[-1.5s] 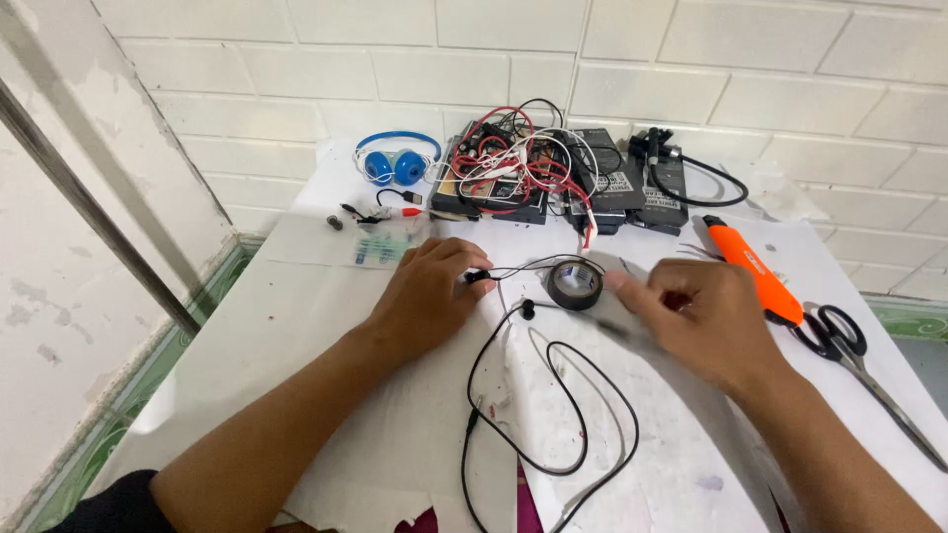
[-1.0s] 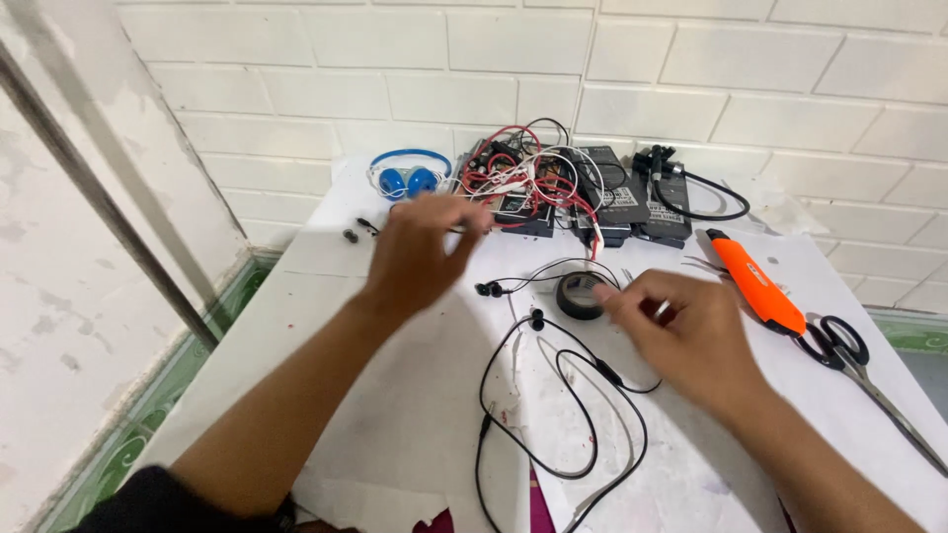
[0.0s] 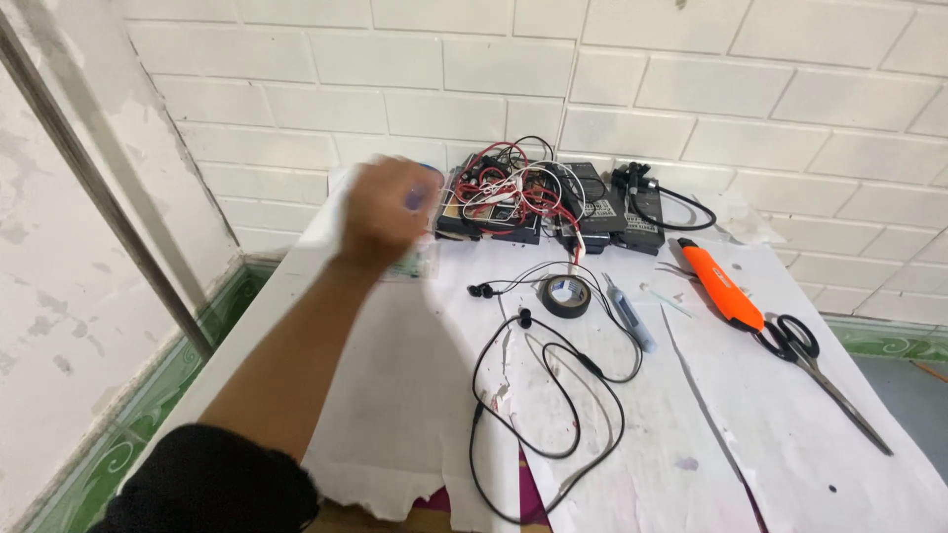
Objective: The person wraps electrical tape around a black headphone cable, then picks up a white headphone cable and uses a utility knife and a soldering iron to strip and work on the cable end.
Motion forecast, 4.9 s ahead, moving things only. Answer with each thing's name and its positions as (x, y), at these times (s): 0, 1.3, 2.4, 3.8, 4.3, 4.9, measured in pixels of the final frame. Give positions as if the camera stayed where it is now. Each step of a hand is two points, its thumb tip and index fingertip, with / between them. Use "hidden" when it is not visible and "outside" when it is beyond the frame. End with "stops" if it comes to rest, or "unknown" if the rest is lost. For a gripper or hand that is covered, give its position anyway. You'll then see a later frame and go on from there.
black wired earphones: (548, 363) (521, 321) (541, 325) (532, 329) stops
left hand: (443, 188)/(444, 195) (517, 297)/(509, 285) (535, 319)/(528, 297) (533, 326)/(529, 303) stops
right hand: (546, 514)/outside (536, 326)/(539, 322) (556, 323)/(549, 308) (544, 340)/(542, 320) (541, 337)/(539, 315) (541, 334)/(545, 336)

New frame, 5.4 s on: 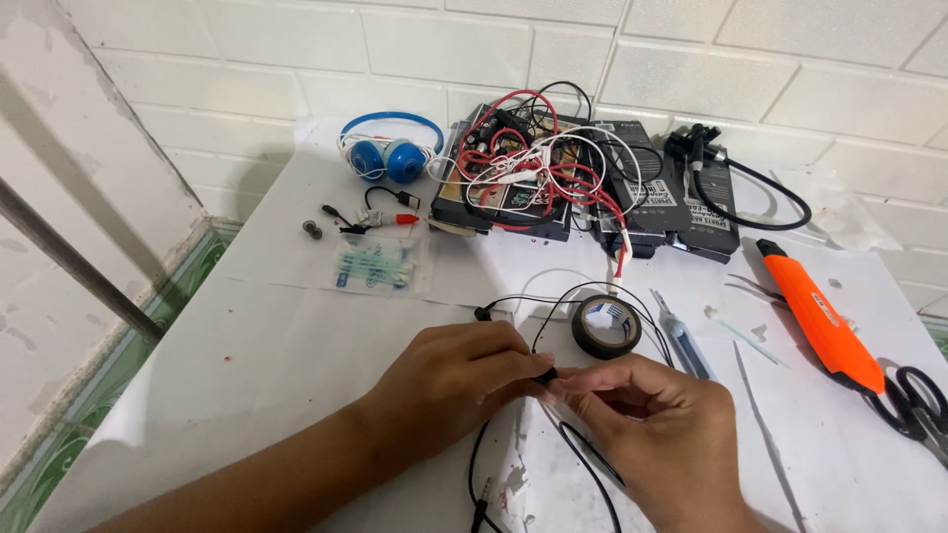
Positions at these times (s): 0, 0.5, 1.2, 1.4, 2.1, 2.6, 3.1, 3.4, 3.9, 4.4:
black wired earphones: (548, 385) (548, 388) (555, 367) (557, 366) (558, 370) (557, 367) (559, 377) (558, 382) (561, 379) (548, 379)
left hand: (548, 389)/(549, 367) (545, 388)/(551, 369) (553, 370)/(554, 334) (555, 371)/(569, 336) (552, 367)/(564, 341) (555, 370)/(560, 336) (551, 376)/(549, 365) (553, 383)/(556, 369) (563, 390)/(565, 343) (455, 327)/(517, 309)
right hand: (562, 388)/(565, 389) (562, 388)/(573, 400) (572, 367)/(580, 348) (569, 374)/(575, 340) (573, 372)/(573, 350) (569, 374)/(566, 340) (571, 377)/(566, 361) (571, 384)/(565, 396) (601, 349)/(602, 411) (607, 388)/(646, 413)

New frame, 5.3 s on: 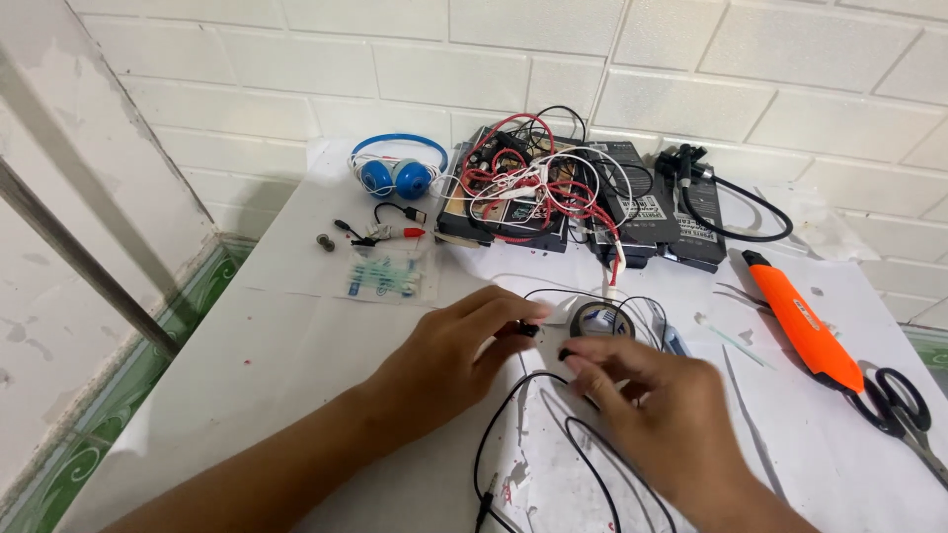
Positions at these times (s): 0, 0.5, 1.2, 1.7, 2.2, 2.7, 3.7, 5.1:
black wired earphones: (548, 375) (560, 378) (561, 376) (561, 375) (555, 376) (563, 378) (565, 386) (566, 390)
left hand: (528, 340)/(545, 317) (555, 367)/(559, 341) (555, 364)/(560, 350) (556, 367)/(561, 354) (551, 357)/(557, 346) (553, 366)/(561, 352) (559, 379)/(562, 370) (557, 378)/(564, 373)
right hand: (573, 369)/(565, 351) (580, 362)/(579, 331) (569, 372)/(570, 341) (571, 374)/(569, 343) (583, 364)/(571, 340) (584, 376)/(578, 358) (576, 388)/(573, 368) (577, 389)/(574, 370)

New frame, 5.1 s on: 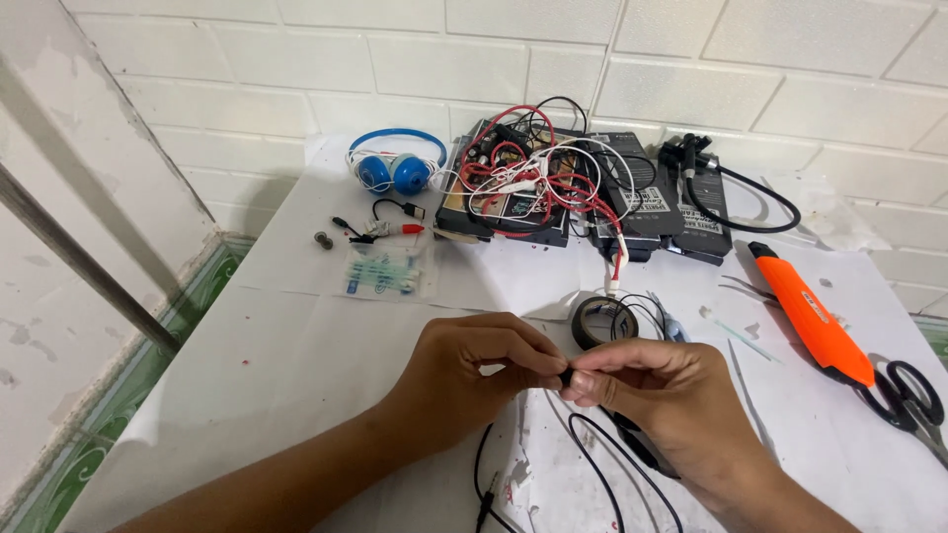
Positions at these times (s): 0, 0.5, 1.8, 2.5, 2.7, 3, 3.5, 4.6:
black wired earphones: (566, 385) (559, 370) (577, 388) (592, 428) (609, 448) (631, 467) (946, 531) hidden
left hand: (556, 374)/(563, 368) (544, 362)/(552, 347) (540, 347)/(553, 341) (553, 379)/(558, 356) (539, 416)/(543, 403) outside/(587, 445) outside unknown
right hand: (578, 384)/(575, 365) (566, 382)/(563, 347) (626, 412)/(618, 396) (640, 422)/(633, 405) (648, 512)/(642, 466) (666, 523)/(656, 511) unknown

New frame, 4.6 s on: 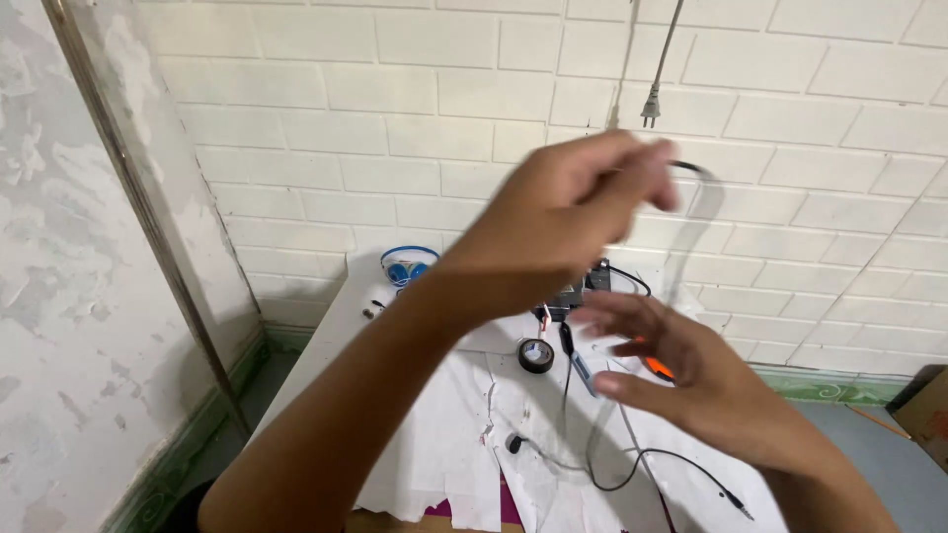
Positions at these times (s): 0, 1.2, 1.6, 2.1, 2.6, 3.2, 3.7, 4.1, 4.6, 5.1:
black wired earphones: (592, 429) (582, 346) (566, 335) (508, 336) (566, 353) (585, 301) (395, 370) (376, 375) (399, 366) (399, 366)
left hand: (658, 150)/(666, 214) (576, 350)/(614, 314) (494, 378)/(509, 423) (520, 270)/(503, 305) (519, 288)/(552, 285) (540, 458)/(541, 477) (286, 330)/(318, 355) (359, 330)/(370, 356) (380, 353)/(363, 338) (397, 397)/(371, 351)
right hand: (599, 383)/(584, 301) (604, 205)/(575, 224) (768, 129)/(754, 139) (554, 408)/(544, 327) (578, 297)/(567, 336) (568, 258)/(578, 290) (420, 367)/(427, 401) (374, 378)/(370, 395) (391, 362)/(421, 348) (560, 431)/(552, 423)

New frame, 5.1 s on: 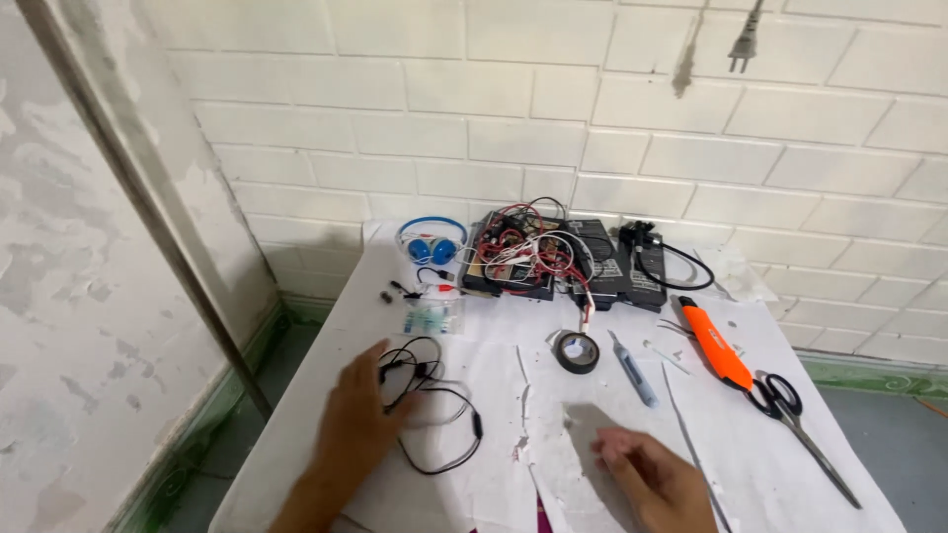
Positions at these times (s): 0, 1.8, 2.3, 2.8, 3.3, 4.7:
white wired earphones: (533, 255) (533, 255) (546, 238) (532, 237) (546, 212) (608, 200)
left hand: (418, 398)/(389, 343) (529, 244)/(528, 235) (517, 240)/(521, 235) (512, 233)/(526, 229) (537, 241)/(537, 220) (562, 220)/(576, 216)

